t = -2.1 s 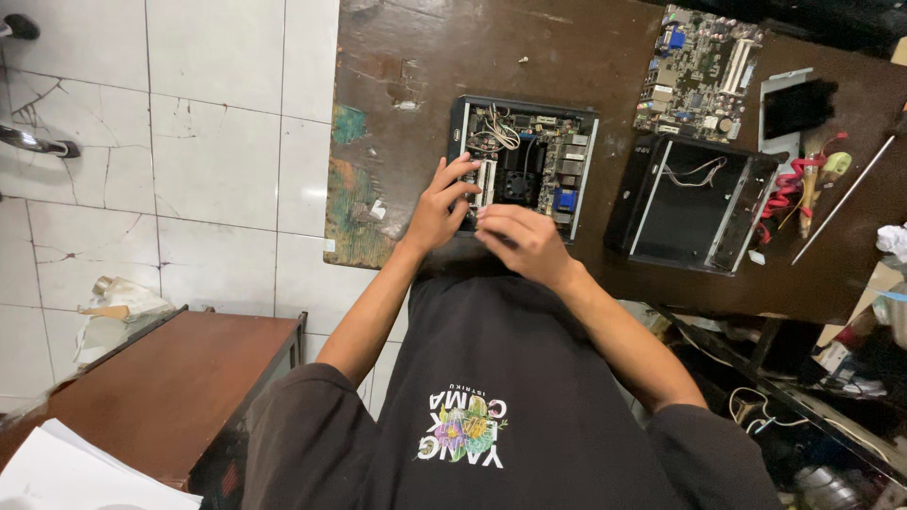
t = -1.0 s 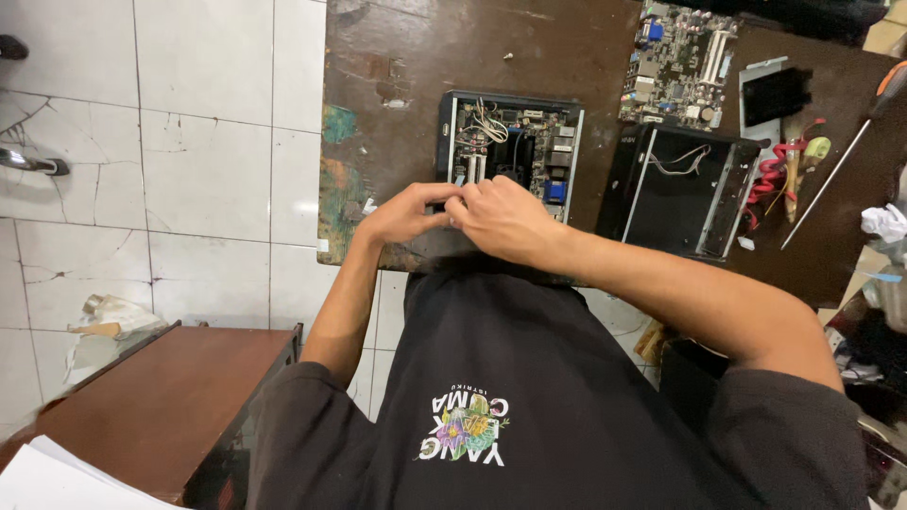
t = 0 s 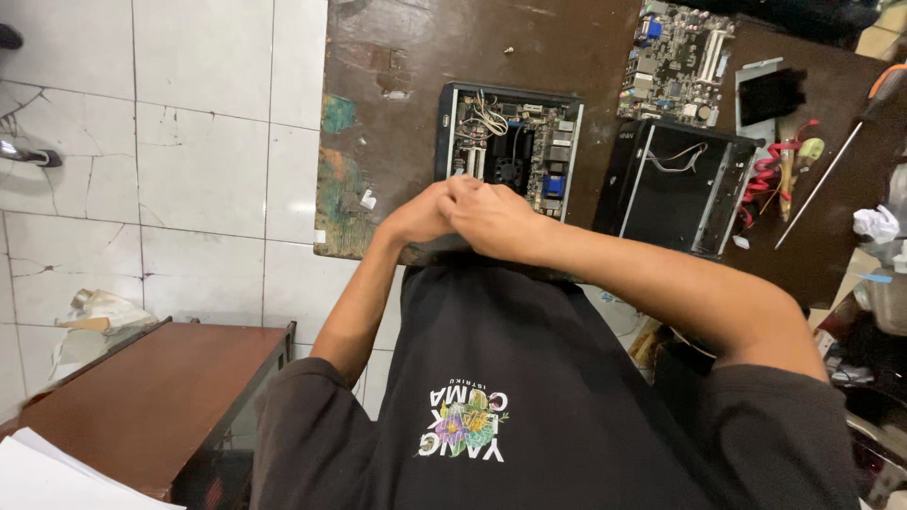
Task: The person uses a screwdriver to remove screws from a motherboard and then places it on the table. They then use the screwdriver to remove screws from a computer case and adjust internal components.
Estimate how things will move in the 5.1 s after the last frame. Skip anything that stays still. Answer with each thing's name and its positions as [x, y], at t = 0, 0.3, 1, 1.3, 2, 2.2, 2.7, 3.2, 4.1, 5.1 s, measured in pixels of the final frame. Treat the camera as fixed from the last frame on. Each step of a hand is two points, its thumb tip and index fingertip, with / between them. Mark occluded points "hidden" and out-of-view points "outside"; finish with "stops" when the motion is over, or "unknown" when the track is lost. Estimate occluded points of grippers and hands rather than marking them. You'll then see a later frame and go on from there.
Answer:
left hand: [477, 223]/[482, 203] [452, 214]/[462, 210] [459, 207]/[455, 202] [469, 206]/[465, 194] [470, 202]/[463, 194] [473, 210]/[464, 190] [451, 218]/[457, 213] [471, 223]/[484, 201] [476, 218]/[475, 201] [469, 214]/[461, 199]
right hand: [462, 217]/[456, 199] [466, 212]/[448, 205] [453, 211]/[436, 188] [461, 200]/[460, 191] [456, 203]/[465, 186] [455, 210]/[456, 190] [455, 211]/[442, 206] [459, 213]/[444, 207] [462, 204]/[463, 186] [457, 211]/[459, 195]

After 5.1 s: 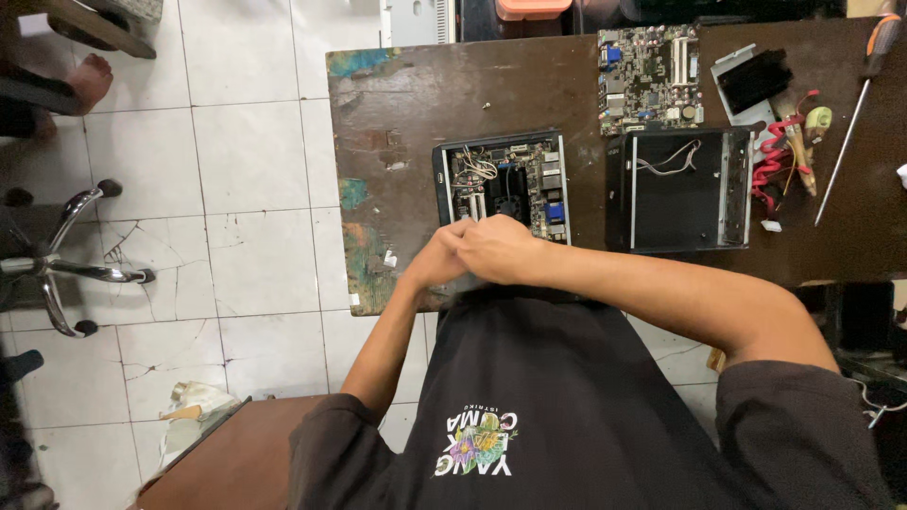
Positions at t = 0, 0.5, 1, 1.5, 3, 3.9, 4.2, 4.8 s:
left hand: [479, 255]/[470, 244] [469, 256]/[458, 251] [469, 255]/[462, 242] [477, 263]/[466, 245] [466, 264]/[475, 242] [463, 263]/[471, 233] [458, 263]/[475, 240] [469, 264]/[470, 240]
right hand: [464, 255]/[463, 241] [465, 274]/[454, 247] [452, 257]/[455, 227] [463, 272]/[459, 233] [460, 259]/[459, 262] [461, 251]/[465, 261] [457, 261]/[472, 271] [451, 265]/[454, 263]

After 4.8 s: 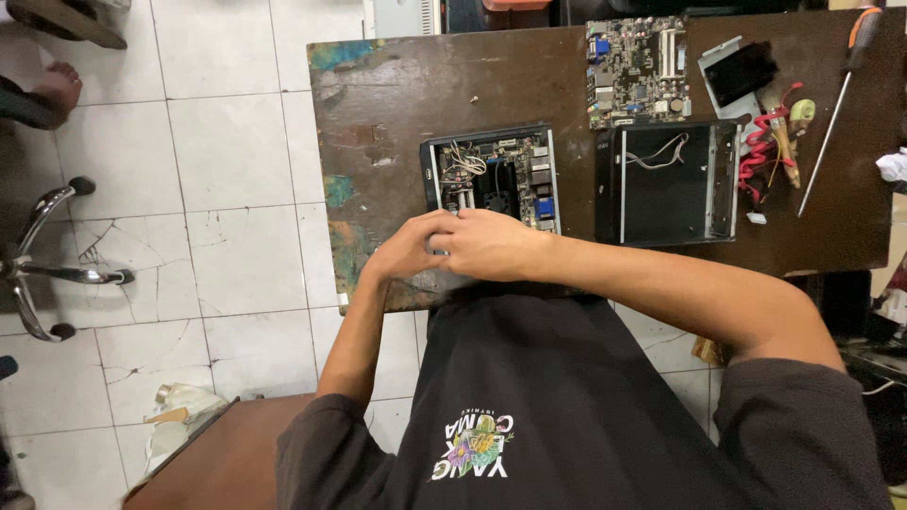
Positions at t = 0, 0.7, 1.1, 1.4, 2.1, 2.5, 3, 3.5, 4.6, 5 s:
yellow and black screwdriver: hidden hidden hidden hidden hidden hidden [457, 199] [458, 215] [459, 223] [460, 224]
left hand: [463, 259]/[463, 235] [467, 250]/[456, 224] [468, 250]/[457, 228] [467, 250]/[456, 225] [467, 247]/[455, 225] [469, 248]/[456, 224] [474, 218]/[469, 195] [470, 233]/[454, 217] [472, 241]/[456, 225] [474, 241]/[457, 225]
right hand: [444, 261]/[447, 259] [456, 246]/[456, 232] [462, 252]/[455, 234] [463, 251]/[456, 235] [459, 247]/[457, 234] [462, 248]/[458, 234] [457, 219]/[462, 188] [461, 237]/[463, 209] [468, 241]/[472, 218] [468, 240]/[472, 219]

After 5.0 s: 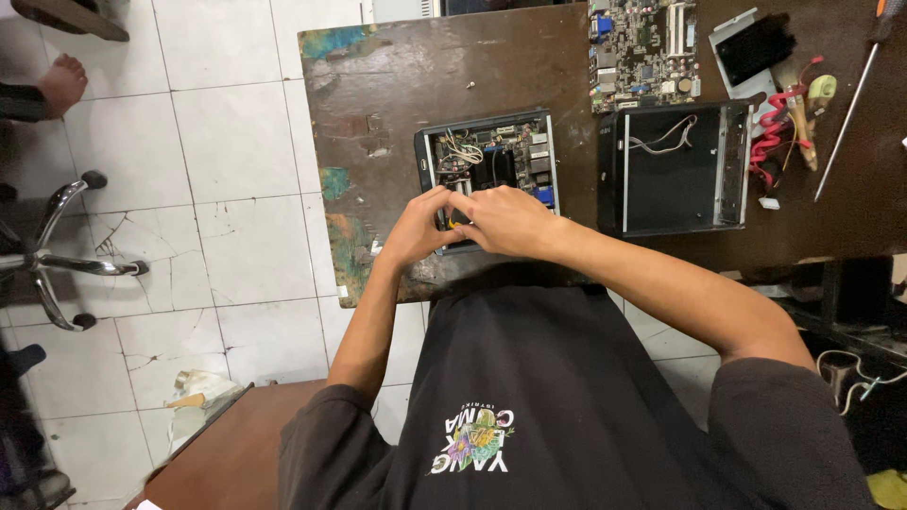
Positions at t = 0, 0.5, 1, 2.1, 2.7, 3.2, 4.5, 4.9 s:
yellow and black screwdriver: [452, 217] [453, 217] [457, 203] [413, 189] [404, 185] [403, 185] [411, 174] [421, 170]
left hand: [468, 233]/[450, 218] [467, 232]/[450, 217] [464, 221]/[463, 211] [423, 191]/[429, 179] [407, 185]/[417, 177] [408, 184]/[416, 175] [421, 173]/[428, 175] [433, 174]/[441, 178]
right hand: [460, 234]/[464, 211] [460, 233]/[463, 209] [458, 222]/[456, 186] [442, 234]/[453, 229] [440, 235]/[453, 230] [439, 226]/[452, 221] [483, 98]/[496, 85] [479, 102]/[483, 89]

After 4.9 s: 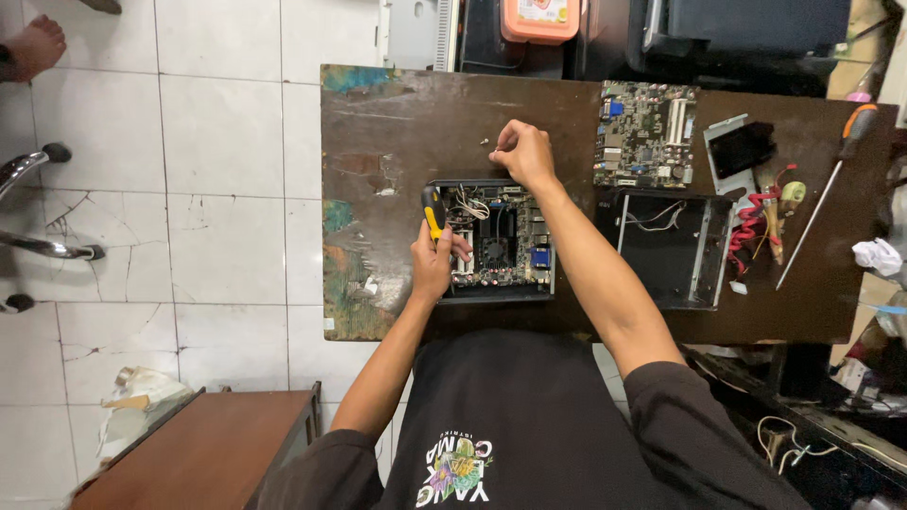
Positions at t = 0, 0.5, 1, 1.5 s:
yellow and black screwdriver: [435, 222] [422, 221] stops
bundle of white wires: [472, 205] [472, 205] [463, 228] [479, 219]
left hand: [447, 229]/[453, 232] [430, 225]/[444, 225] stops
right hand: [494, 157]/[500, 147] [486, 196]/[489, 193] [465, 239]/[467, 232] [469, 257]/[483, 221]

